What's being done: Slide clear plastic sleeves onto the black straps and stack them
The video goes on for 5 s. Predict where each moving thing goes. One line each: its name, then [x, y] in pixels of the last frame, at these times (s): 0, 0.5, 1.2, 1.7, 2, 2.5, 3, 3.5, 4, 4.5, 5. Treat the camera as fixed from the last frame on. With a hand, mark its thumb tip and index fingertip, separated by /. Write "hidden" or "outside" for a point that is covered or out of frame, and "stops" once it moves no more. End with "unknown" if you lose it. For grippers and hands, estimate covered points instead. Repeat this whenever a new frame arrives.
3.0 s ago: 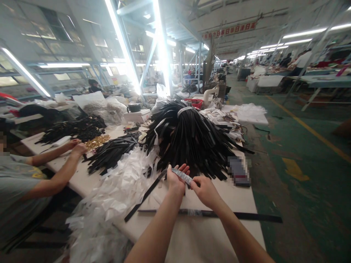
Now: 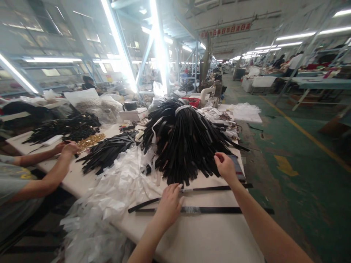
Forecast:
black strap: [192, 190] [207, 196] stops
clear plastic sleeve: [184, 191] [174, 202] [174, 202] [174, 202] [174, 202] [174, 202] hidden hidden hidden hidden hidden
black strap: hidden [209, 155] [198, 173] [207, 185] [208, 186] [207, 186] [205, 184] [205, 186] [207, 189] [210, 196] [205, 200]
clear plastic sleeve: hidden hidden [160, 182] [170, 190] [171, 190] [168, 192] [174, 193] [173, 188] [172, 186] [164, 177] [163, 168]
left hand: [179, 199]/[183, 188] [178, 197]/[181, 194] [161, 190]/[166, 190] [167, 192]/[171, 192] [166, 192]/[169, 193] [166, 198]/[169, 196] [176, 191]/[181, 193] [179, 188]/[180, 188] [177, 185]/[178, 188] [169, 181]/[170, 182] [176, 186]/[179, 187]
right hand: [217, 157]/[217, 155] [209, 159]/[210, 155] [192, 185]/[189, 191] [178, 194]/[175, 192] [178, 196]/[174, 194] [181, 189]/[180, 194] [180, 187]/[180, 193] [182, 191]/[182, 191] [179, 193]/[178, 200] [178, 195]/[178, 206] [179, 195]/[179, 206]

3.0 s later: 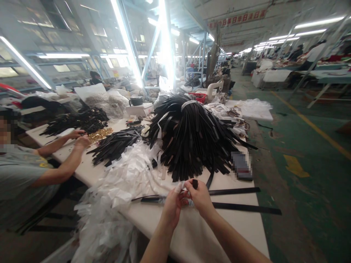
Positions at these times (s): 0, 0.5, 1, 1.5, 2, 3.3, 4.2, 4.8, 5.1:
black strap: [211, 180] [211, 182] [212, 185] [216, 191] [211, 195] [195, 189] [185, 185] [189, 180] [188, 181]
clear plastic sleeve: [179, 187] [178, 182] [177, 180] [170, 171] [169, 162] [170, 168] [170, 167] [175, 170] [176, 171]
left hand: [181, 185]/[186, 187] [184, 182]/[185, 182] [182, 179]/[183, 182] [174, 175]/[176, 176] [182, 181]/[185, 181] [183, 176]/[187, 181] [180, 172]/[185, 177] [188, 173]/[192, 175] [187, 175]/[192, 177]
right hand: [186, 181]/[185, 187] [188, 186]/[188, 186] [184, 187]/[183, 194] [184, 189]/[183, 199] [185, 189]/[184, 200] [186, 187]/[185, 199] [187, 189]/[187, 203] [192, 184]/[191, 197] [192, 185]/[192, 197]

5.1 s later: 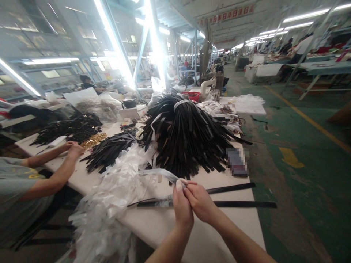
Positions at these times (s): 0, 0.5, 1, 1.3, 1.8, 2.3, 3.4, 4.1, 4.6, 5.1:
black strap: [181, 183] [182, 185] [176, 181] [174, 180] [177, 170] [184, 191] [175, 190] [173, 192] stops
clear plastic sleeve: [168, 175] [174, 179] [172, 179] [168, 177] [174, 171] [170, 211] [166, 195] [170, 194] stops
black strap: hidden hidden hidden hidden hidden hidden hidden [185, 147] [185, 173] [184, 166]
clear plastic sleeve: hidden hidden hidden hidden hidden hidden hidden [153, 166] [153, 169] [163, 169]
left hand: [179, 178]/[184, 180] [175, 176]/[181, 176] [166, 173]/[173, 171] [177, 177]/[182, 177] [185, 177]/[186, 189] [190, 185]/[189, 196] [181, 188]/[185, 187] [153, 177]/[152, 174] [159, 175]/[157, 176] [172, 175]/[171, 175]
right hand: [184, 188]/[185, 200] [185, 189]/[186, 200] [186, 189]/[187, 200] [187, 189]/[188, 199] [191, 177]/[183, 169] [200, 163]/[183, 173] [192, 160]/[193, 160] [191, 168]/[191, 163] [195, 217]/[192, 219] [177, 177]/[178, 181]

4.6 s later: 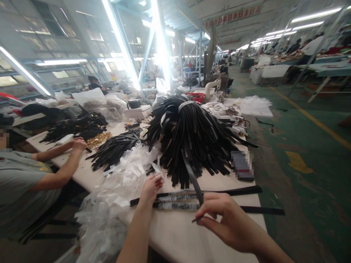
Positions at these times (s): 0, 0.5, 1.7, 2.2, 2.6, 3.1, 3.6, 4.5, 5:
black strap: [192, 175] [189, 168] [186, 182] [187, 185] [184, 187] [188, 207] [205, 222] [200, 217] [192, 201]
clear plastic sleeve: [158, 169] [168, 170] [168, 172] [172, 171] [161, 168] [159, 164] [160, 157] [171, 157] [152, 147]
left hand: [164, 176]/[161, 177] [177, 177]/[176, 176] [178, 175]/[178, 182] [185, 181]/[185, 186] [171, 174]/[171, 177] [169, 175]/[171, 177] [175, 176]/[176, 179] [173, 179]/[180, 179] [177, 180]/[183, 176]
right hand: [202, 221]/[199, 222] [182, 179]/[183, 183] [179, 186]/[180, 197] [178, 190]/[180, 198] [182, 188]/[185, 198] [187, 209]/[188, 222] [183, 192]/[182, 203] [183, 195]/[185, 208] [184, 193]/[185, 204]

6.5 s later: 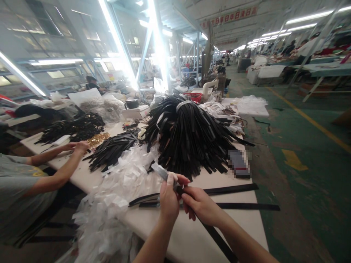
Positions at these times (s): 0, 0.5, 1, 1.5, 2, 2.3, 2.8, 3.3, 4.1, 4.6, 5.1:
black strap: [181, 191] [180, 189] [179, 182] [179, 180] [174, 178] [173, 172] [176, 181] [169, 184] [186, 186] [174, 191] [174, 185]
clear plastic sleeve: [160, 171] [159, 173] [164, 169] [167, 171] [170, 176] [171, 172] [176, 182] [178, 186] [202, 186] [191, 186] [182, 186]
left hand: [174, 175]/[180, 181] [175, 177]/[182, 183] [179, 177]/[184, 183] [177, 174]/[182, 176] [169, 170]/[175, 170] [167, 168]/[172, 166] [157, 167]/[163, 163] [136, 165]/[145, 168] [160, 174]/[160, 172] unknown
right hand: [181, 194]/[182, 204] [182, 194]/[184, 206] [182, 190]/[187, 204] [185, 189]/[187, 203] [185, 191]/[187, 203] [188, 190]/[190, 201] [204, 195]/[209, 205] [201, 179]/[198, 173] [145, 201]/[139, 185] [126, 205]/[128, 205] [191, 174]/[190, 170]

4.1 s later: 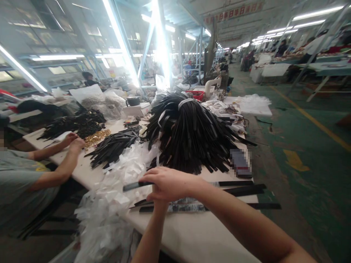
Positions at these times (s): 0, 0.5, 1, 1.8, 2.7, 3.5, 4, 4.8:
black strap: [189, 186] [176, 190] [176, 184] [180, 192] stops
clear plastic sleeve: [204, 185] [193, 184] [184, 184] [183, 192] [183, 192] hidden hidden hidden
black strap: hidden hidden hidden [191, 153] [188, 198] [200, 216] [206, 229] [212, 234]
clear plastic sleeve: hidden hidden hidden hidden [139, 149] [171, 180] stops
right hand: [147, 199]/[141, 183] [128, 203]/[130, 204] [193, 172]/[191, 169] [192, 158]/[193, 155] [237, 216]/[221, 209] [182, 185]/[184, 190] [184, 190]/[178, 201] [182, 198]/[185, 212]

